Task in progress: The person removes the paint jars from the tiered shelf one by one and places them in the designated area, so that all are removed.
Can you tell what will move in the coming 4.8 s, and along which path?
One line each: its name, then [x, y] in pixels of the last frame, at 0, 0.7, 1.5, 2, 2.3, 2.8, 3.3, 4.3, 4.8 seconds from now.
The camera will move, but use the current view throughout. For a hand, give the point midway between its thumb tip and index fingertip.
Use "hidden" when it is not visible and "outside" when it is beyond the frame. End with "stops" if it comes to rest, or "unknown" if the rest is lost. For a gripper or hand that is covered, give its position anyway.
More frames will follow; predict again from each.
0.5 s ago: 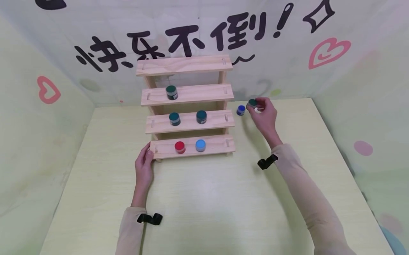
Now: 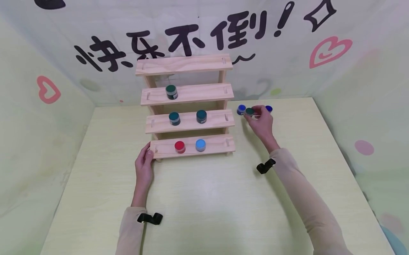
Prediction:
dark green paint jar: [249, 113] [245, 118] stops
dark green paint jar: [171, 92] [171, 92] [171, 92] [171, 92] [171, 92] [171, 92] [171, 92] [207, 87] [239, 88]
right hand: [250, 112] [247, 118] [252, 107] [250, 100] [246, 92] [222, 82] [180, 85] [206, 84] [238, 85]

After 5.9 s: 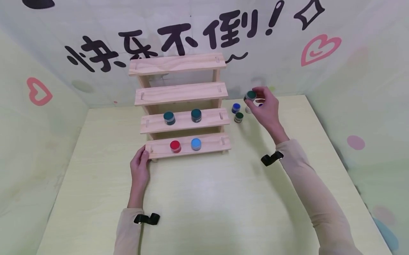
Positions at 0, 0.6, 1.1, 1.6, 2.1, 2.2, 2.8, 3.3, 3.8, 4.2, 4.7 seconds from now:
dark green paint jar: [250, 96] [255, 104] [255, 110] [253, 115] [252, 118] [251, 119] hidden hidden [251, 118] stops
right hand: [251, 94] [256, 103] [256, 109] [255, 114] [255, 114] [254, 112] [239, 105] [224, 108] [208, 111] [199, 112] [196, 113]

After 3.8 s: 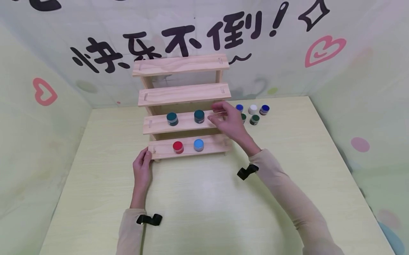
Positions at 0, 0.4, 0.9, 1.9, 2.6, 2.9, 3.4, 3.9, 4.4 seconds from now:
teal paint jar: [199, 116] [199, 116] [200, 116] [229, 106] [249, 102] [256, 101] [266, 104] [271, 108] [270, 114]
right hand: [211, 112] [202, 113] [200, 114] [229, 104] [250, 99] [258, 99] [268, 101] [273, 105] [272, 112]

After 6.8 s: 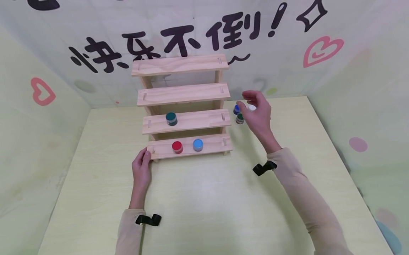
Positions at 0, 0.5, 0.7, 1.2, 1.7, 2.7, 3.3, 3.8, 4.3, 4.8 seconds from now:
teal paint jar: [171, 119] [171, 119] [171, 119] [171, 119] [171, 119] [172, 118] [179, 117] [194, 115] [214, 114] [234, 113]
right hand: [242, 96] [222, 95] [214, 97] [195, 103] [180, 112] [170, 118] [178, 116] [193, 114] [214, 112] [235, 111]

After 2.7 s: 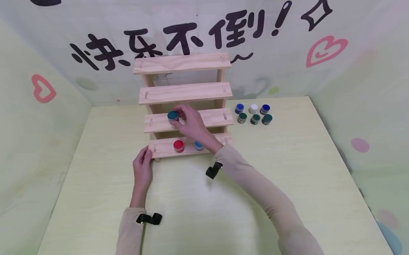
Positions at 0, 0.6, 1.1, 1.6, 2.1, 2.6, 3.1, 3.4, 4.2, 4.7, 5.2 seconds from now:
teal paint jar: [173, 117] [181, 116] [196, 115] [217, 113] [237, 113] [249, 111] [249, 117] [249, 121] [245, 128] stops
right hand: [172, 116] [179, 115] [195, 113] [217, 111] [238, 111] [250, 110] [251, 115] [250, 119] [247, 127] [246, 128] [248, 124]

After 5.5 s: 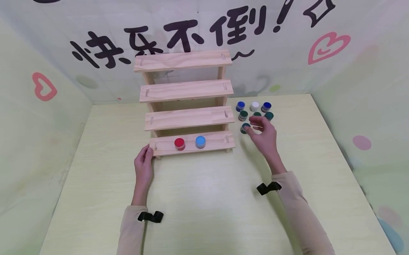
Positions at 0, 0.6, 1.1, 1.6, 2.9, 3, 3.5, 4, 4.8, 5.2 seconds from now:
light blue paint jar: [201, 142] [201, 142] [201, 142] [201, 142] [215, 139] [217, 138] [230, 135] [242, 131] [255, 127] [260, 126]
right hand: [250, 122] [237, 125] [221, 132] [207, 139] [214, 138] [217, 138] [231, 133] [242, 129] [256, 125] [262, 123]

